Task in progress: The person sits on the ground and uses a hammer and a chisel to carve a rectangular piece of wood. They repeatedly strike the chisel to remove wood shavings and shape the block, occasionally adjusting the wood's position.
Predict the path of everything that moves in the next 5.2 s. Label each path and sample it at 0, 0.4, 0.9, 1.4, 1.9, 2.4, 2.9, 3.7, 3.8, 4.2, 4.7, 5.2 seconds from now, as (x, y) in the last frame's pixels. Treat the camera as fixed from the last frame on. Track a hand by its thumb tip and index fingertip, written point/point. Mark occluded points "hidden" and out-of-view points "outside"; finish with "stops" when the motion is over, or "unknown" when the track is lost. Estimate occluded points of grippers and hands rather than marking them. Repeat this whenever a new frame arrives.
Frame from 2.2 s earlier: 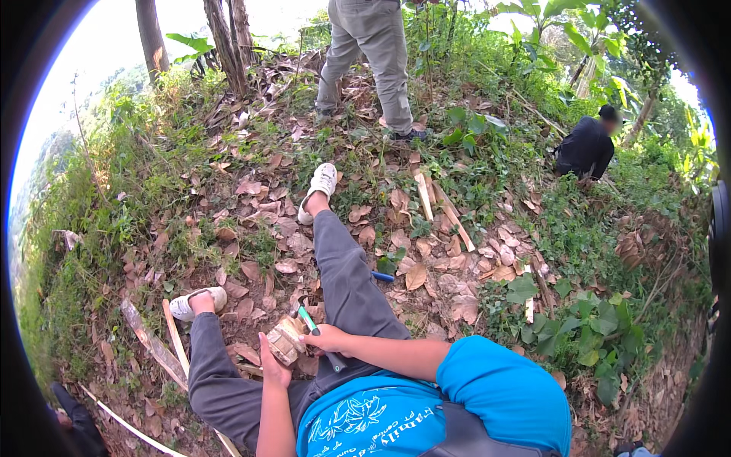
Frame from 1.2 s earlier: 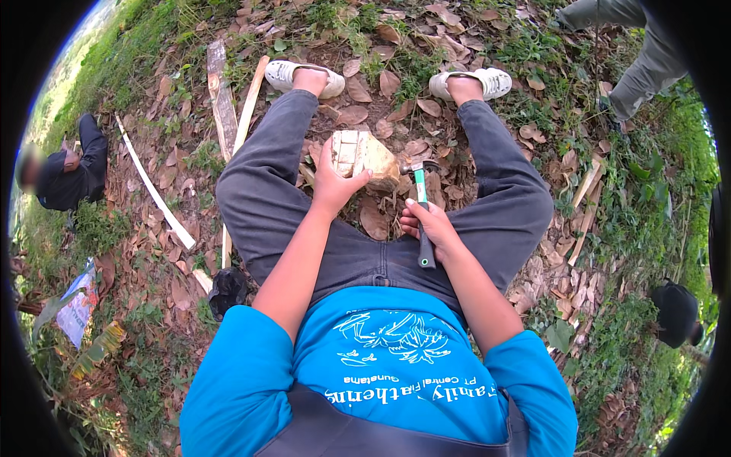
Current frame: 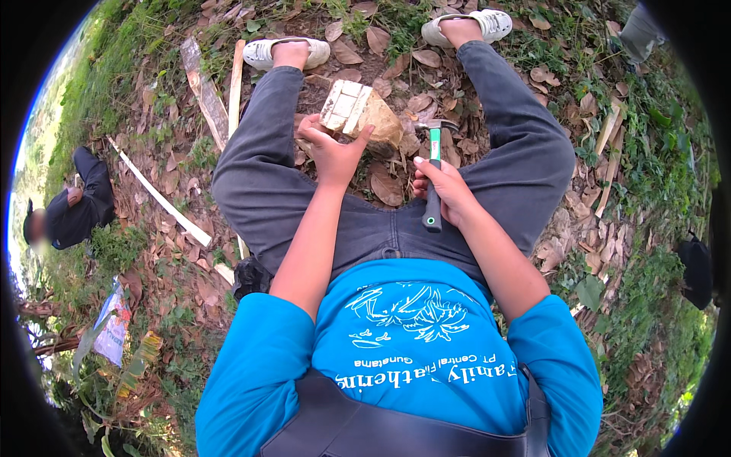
green and black claw hammer: (434, 171) (434, 172) (457, 152) (457, 152) (444, 156) (437, 161) (437, 136) (424, 151) (428, 150) (424, 149) (420, 147) (431, 147)
rectangular wood block: (362, 115) (353, 126) (366, 116) (392, 145) (374, 141) (360, 134) (364, 134) (363, 136) (361, 132) (356, 121) stops
left hand: (371, 126)/(320, 111) (326, 118)/(313, 117) (298, 126)/(320, 124) (384, 158)/(347, 115) (372, 155)/(367, 107) (376, 147)/(377, 104) (383, 145)/(374, 111) (364, 151)/(361, 117) (361, 143)/(363, 112) (355, 140)/(358, 102) (365, 142)/(359, 103) (395, 125)/(391, 102)
right hand: (417, 158)/(418, 167) (417, 156)/(419, 165) (442, 132)/(439, 136) (422, 149)/(443, 147) (425, 144)/(432, 152) (423, 154)/(423, 153) (426, 148)/(426, 134) (416, 156)/(417, 157) (420, 154)/(421, 154) (416, 157)/(417, 148) (414, 154)/(414, 154) (420, 150)/(420, 150)

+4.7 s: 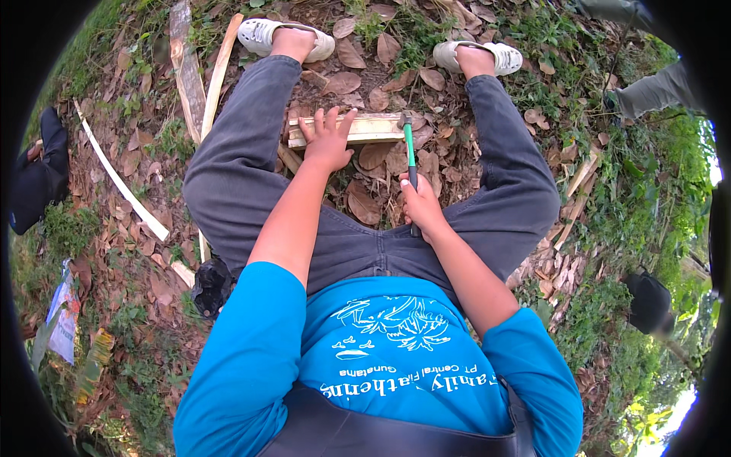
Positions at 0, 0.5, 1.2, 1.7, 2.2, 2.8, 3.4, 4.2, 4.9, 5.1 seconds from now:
green and black claw hammer: (412, 171) (424, 174) (432, 175) (404, 170) (396, 169) (400, 171) (397, 172) (393, 175) (403, 170) (405, 170)
thin curved wood splinter: hidden hidden hidden (348, 109) (330, 120) (339, 121) (308, 102) (335, 164) stops
left hand: (351, 152)/(354, 111) (388, 142)/(390, 118) (400, 124)/(403, 117) (339, 96)/(326, 89) (313, 101)/(302, 102) (314, 139)/(295, 114) (305, 125)/(301, 119) (290, 123)/(293, 124) (312, 116)/(309, 119) (312, 118)/(309, 124)
right hand: (405, 179)/(403, 176) (413, 176)/(411, 174) (421, 174)/(418, 175) (399, 179)/(394, 175) (391, 180)/(386, 179) (393, 179)/(390, 182) (390, 181)/(387, 184) (383, 184)/(382, 186) (395, 179)/(393, 176) (397, 180)/(394, 178)

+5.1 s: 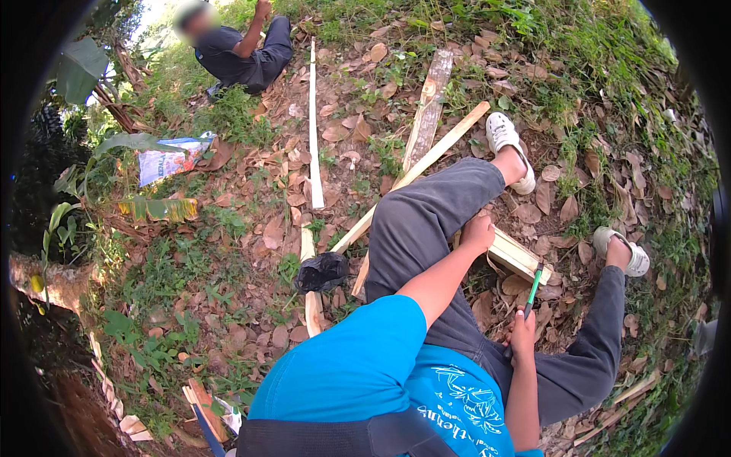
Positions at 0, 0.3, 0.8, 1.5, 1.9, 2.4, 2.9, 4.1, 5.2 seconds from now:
green and black claw hammer: (529, 306) (529, 307) (524, 308) (524, 306) (523, 306) (525, 305) (522, 302) (536, 308) (544, 404)
tapered pale wood splinter: hidden hidden (487, 220) (501, 206) (512, 207) (603, 201) (538, 191) stops
left hand: (493, 224)/(487, 227) (509, 230)/(503, 236) (500, 227)/(488, 234) (518, 233)/(501, 227) (517, 232)/(520, 225) (602, 183)/(602, 174) (498, 240)/(500, 226) (520, 229)/(517, 220) (528, 244)/(515, 233)
right hand: (520, 310)/(518, 307) (520, 310)/(517, 307) (517, 311)/(514, 307) (518, 309)/(513, 309) (518, 309)/(514, 308) (517, 309)/(514, 309) (514, 302)/(510, 306) (518, 311)/(509, 319) (530, 403)/(514, 413)

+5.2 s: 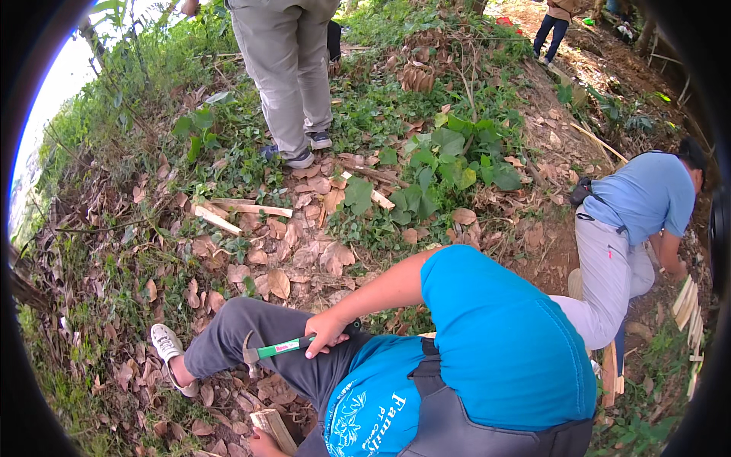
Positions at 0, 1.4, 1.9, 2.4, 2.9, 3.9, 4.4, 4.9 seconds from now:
green and black claw hammer: (297, 344) (303, 327) (299, 330) (301, 332) (300, 329) (302, 329) (299, 329) (288, 355)
left hand: (252, 426)/(258, 436) (271, 419)/(257, 418) (274, 433)/(254, 446) (247, 411)/(246, 412) (248, 415)/(246, 416) (286, 411)/(268, 420) (291, 428)/(254, 432) (283, 431)/(245, 429)
right hand: (310, 358)/(328, 349) (317, 339)/(336, 332) (311, 338)/(331, 333) (314, 342)/(333, 336) (315, 341)/(337, 333) (319, 341)/(338, 335) (311, 334)/(334, 333) (308, 366)/(289, 355)

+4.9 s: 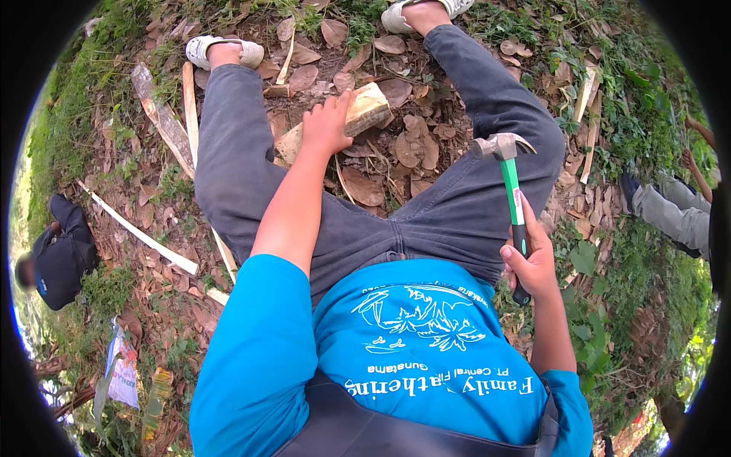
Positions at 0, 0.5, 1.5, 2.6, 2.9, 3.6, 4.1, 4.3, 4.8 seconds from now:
green and black claw hammer: (515, 213) (394, 104) (400, 96) (392, 106) (385, 102) (392, 117) (397, 118) (392, 91) (397, 120)
rectangular wood block: (332, 123) (336, 106) stops
left hand: (347, 139)/(347, 90) (341, 125)/(333, 83) (333, 121)/(334, 81) (336, 120)/(333, 81) (348, 120)/(331, 82) stops
right hand: (504, 242)/(508, 206) (391, 105)/(386, 114) (395, 96)/(396, 108) (387, 106)/(384, 120) (380, 103)/(380, 119) (386, 109)/(388, 128) (389, 117)/(391, 137) (385, 88)/(387, 108) (389, 115)/(393, 134)

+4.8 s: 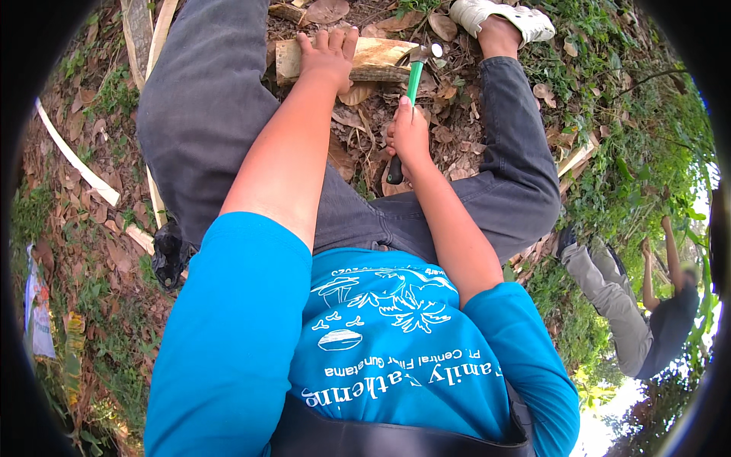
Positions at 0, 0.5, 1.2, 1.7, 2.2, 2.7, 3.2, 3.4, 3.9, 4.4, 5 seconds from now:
green and black claw hammer: (409, 107) (435, 99) (406, 105) (395, 127) (412, 73) (429, 67) (427, 75) (429, 81) (444, 86) (427, 70) (423, 62)
rectangular wood block: (346, 61) (345, 60) (345, 58) (351, 51) (354, 50) (358, 45) stops
left hand: (343, 78)/(353, 29) (342, 76)/(350, 28) (358, 78)/(353, 28) (362, 69)/(346, 21) (373, 68)/(352, 27) (391, 59)/(375, 11) stops
right hand: (404, 99)/(397, 120) (431, 93)/(414, 112) (399, 100)/(391, 116) (383, 126)/(374, 146) (408, 65)/(406, 65) (423, 46)/(424, 44) (425, 53)/(427, 50) (428, 56)/(427, 54) (440, 44)/(441, 65) (421, 31)/(420, 49) (423, 32)/(417, 40)

